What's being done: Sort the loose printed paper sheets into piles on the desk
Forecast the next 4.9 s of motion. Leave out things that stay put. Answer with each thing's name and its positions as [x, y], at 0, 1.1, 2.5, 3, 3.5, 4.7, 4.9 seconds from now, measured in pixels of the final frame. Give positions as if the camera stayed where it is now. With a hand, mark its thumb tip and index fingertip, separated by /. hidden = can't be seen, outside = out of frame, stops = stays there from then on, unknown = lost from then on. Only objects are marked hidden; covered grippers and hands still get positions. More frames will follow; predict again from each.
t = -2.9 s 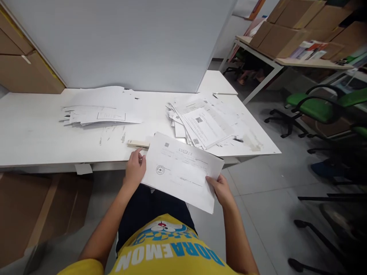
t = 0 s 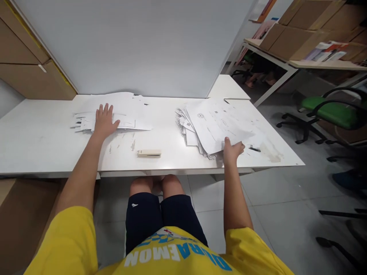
blank-backed paper sheets: [118, 109] [137, 131] [174, 162] [177, 161] [179, 159] [154, 122] [153, 121]
left hand: [121, 119]/[112, 105] [138, 141]/[142, 136] [137, 163]/[128, 151] [141, 161]/[138, 154] [140, 161]/[138, 153] [117, 133]/[113, 130] [115, 136]/[117, 131]

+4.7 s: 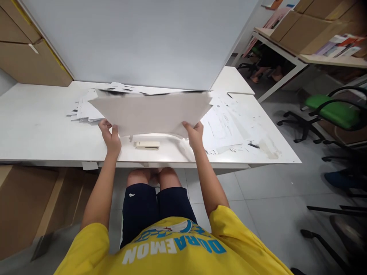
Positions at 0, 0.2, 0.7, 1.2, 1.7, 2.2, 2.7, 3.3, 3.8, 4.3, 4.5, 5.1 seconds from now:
blank-backed paper sheets: [153, 114] [151, 112] [151, 121] [150, 121] [150, 121] [160, 115] [205, 160] [193, 162] [195, 157] [240, 116] [227, 121] [242, 121]
black-edged form sheets: [92, 107] [92, 107] [92, 107] [92, 107] [92, 107] [92, 107] [92, 107] [92, 107] [92, 107] [92, 107] [119, 104] [79, 69]
left hand: [114, 124]/[110, 121] [111, 127]/[114, 122] [115, 127]/[115, 124] [111, 128]/[112, 129] [110, 131]/[111, 129] [123, 129]/[119, 119] [149, 147]/[156, 140] [147, 152]/[158, 141] [145, 151]/[157, 143] [127, 122]/[128, 111] [120, 121]/[119, 107] [86, 99]/[83, 98]
right hand: [184, 123]/[186, 120] [181, 126]/[181, 124] [182, 132]/[182, 129] [183, 133]/[183, 130] [183, 133]/[184, 126] [195, 130]/[195, 127] [231, 165]/[230, 158] [216, 165]/[214, 159] [220, 161]/[217, 155] [243, 140]/[246, 138] [233, 142]/[248, 141] [227, 155]/[247, 149]

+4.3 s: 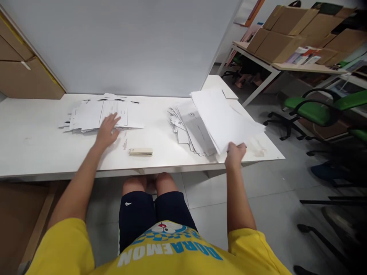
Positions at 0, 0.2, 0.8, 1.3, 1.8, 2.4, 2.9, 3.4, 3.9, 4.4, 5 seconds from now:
blank-backed paper sheets: [224, 120] [214, 124] [223, 125] stops
black-edged form sheets: [112, 113] [113, 114] [73, 84] [166, 137] [165, 153] [173, 162] [184, 144] [195, 140] [202, 132] [195, 140] [188, 157]
left hand: [121, 131]/[122, 119] [115, 129]/[113, 116] [80, 111]/[77, 110] [157, 152]/[152, 143] [154, 166]/[148, 154] [142, 176]/[134, 163] [151, 161]/[144, 146] [165, 142]/[156, 130] [169, 140]/[160, 125] [162, 136]/[154, 124] [150, 143]/[150, 138]
right hand: [231, 141]/[234, 139] [223, 143]/[236, 142] [218, 156]/[234, 149] [188, 161]/[186, 152] [189, 172]/[190, 165] [202, 168]/[199, 165] [218, 154]/[215, 150] [229, 146]/[228, 143] [234, 142]/[233, 136] [225, 147]/[224, 144] [218, 166]/[216, 161]

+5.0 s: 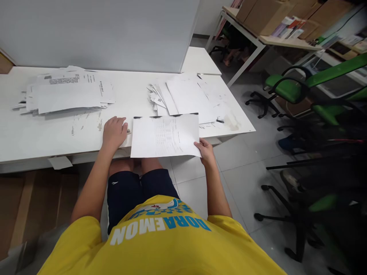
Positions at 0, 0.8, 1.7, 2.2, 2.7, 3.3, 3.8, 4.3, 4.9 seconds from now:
black-edged form sheets: [166, 136] [158, 140] [167, 117] [184, 97] [186, 99] stops
text document sheets with red stamp: [69, 91] [69, 91] [69, 91] [69, 91] [69, 91] [68, 88] [73, 80] [6, 53] [119, 132]
left hand: [126, 124]/[126, 119] [126, 124]/[127, 119] [124, 124]/[125, 118] [124, 127]/[126, 121] [77, 115]/[75, 103] [75, 105]/[76, 97] [65, 92]/[66, 87] [11, 96]/[4, 91] [90, 132]/[93, 130]
right hand: [194, 142]/[193, 139] [189, 142]/[189, 139] [198, 129]/[198, 127] [189, 118]/[203, 117] [188, 123]/[198, 119] [188, 125]/[195, 120] [189, 124]/[195, 119] [177, 129]/[176, 124] [159, 131]/[147, 132]

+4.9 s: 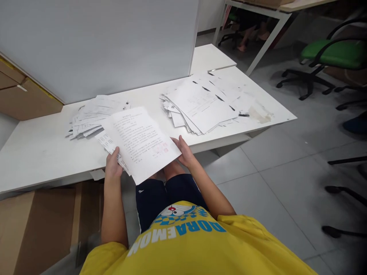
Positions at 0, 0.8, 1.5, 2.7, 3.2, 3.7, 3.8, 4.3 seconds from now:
text document sheets with red stamp: [140, 143] [152, 155] [166, 158] [195, 134] [181, 139] [173, 146] stops
left hand: [118, 146]/[119, 143] [136, 159]/[138, 155] [148, 162]/[152, 162] [141, 128]/[142, 123] [146, 135]/[147, 132] [147, 136]/[150, 129] [148, 136]/[150, 128] [153, 140]/[153, 128]
right hand: [176, 136]/[165, 139] [175, 156]/[171, 153] [180, 155]/[178, 153] [196, 141]/[199, 135] [185, 147]/[187, 141] [175, 153]/[177, 147] [173, 154]/[176, 148] [172, 155]/[174, 149]

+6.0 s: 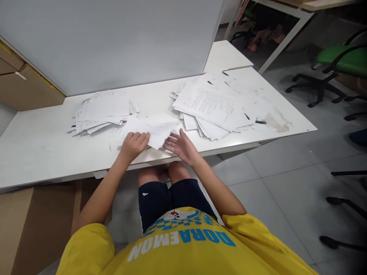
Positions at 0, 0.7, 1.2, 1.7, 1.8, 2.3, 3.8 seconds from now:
small receipt sheets: [150, 131] [202, 128] [221, 126] [201, 128] [201, 126] [194, 140] [178, 150]
left hand: [145, 138]/[150, 136] [173, 131]/[158, 115] [181, 136]/[180, 136] [175, 124]/[161, 105] [173, 124]/[159, 105] [169, 131]/[160, 122] [157, 147]/[159, 137]
right hand: [173, 133]/[166, 136] [217, 139]/[216, 133] [224, 131]/[230, 126] [219, 130]/[221, 129] [218, 132]/[220, 130] [218, 144]/[215, 142] [198, 152]/[196, 152]

